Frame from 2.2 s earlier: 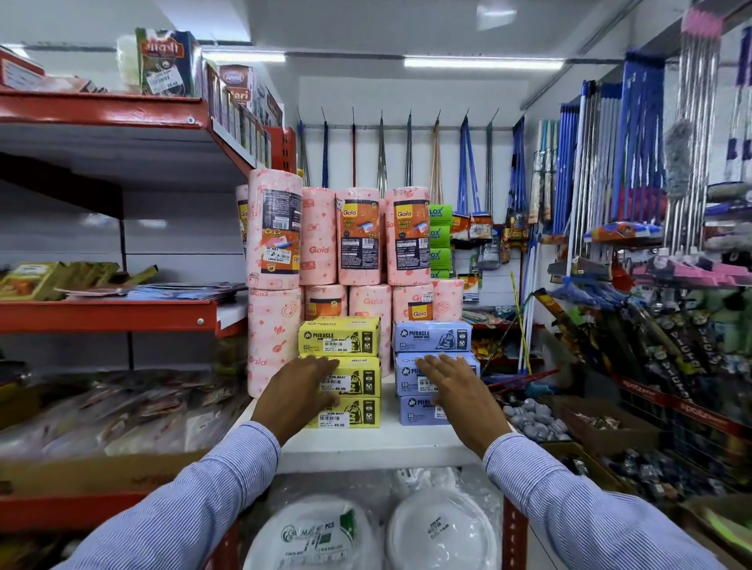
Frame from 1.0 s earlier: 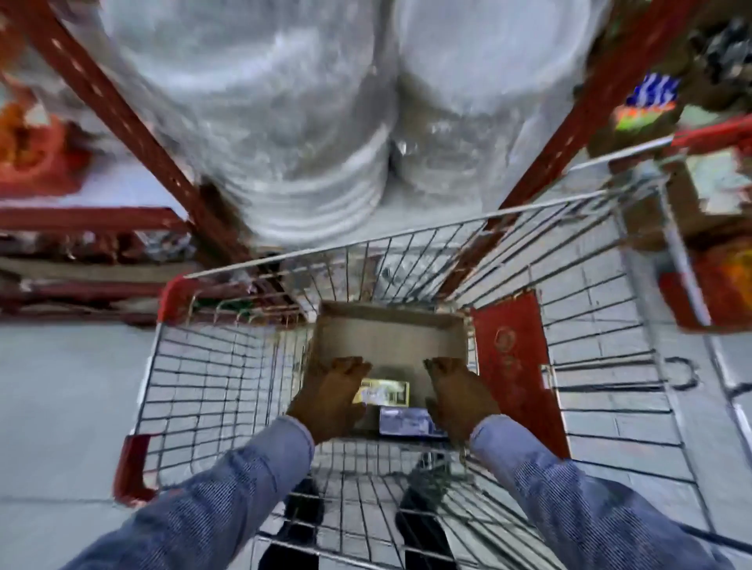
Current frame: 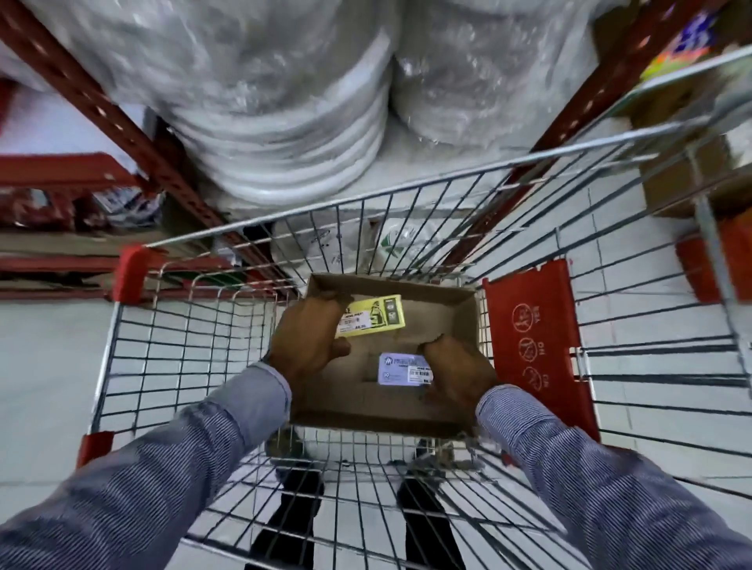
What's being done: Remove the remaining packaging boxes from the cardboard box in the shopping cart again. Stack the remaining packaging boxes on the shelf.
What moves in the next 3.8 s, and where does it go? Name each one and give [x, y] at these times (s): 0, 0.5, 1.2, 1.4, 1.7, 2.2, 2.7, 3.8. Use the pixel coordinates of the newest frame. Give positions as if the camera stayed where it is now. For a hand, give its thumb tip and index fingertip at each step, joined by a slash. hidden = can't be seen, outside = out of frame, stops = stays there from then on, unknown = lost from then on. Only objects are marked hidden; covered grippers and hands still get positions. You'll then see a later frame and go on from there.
right hand: [418, 396]/[424, 365] [556, 189]/[618, 49] unknown

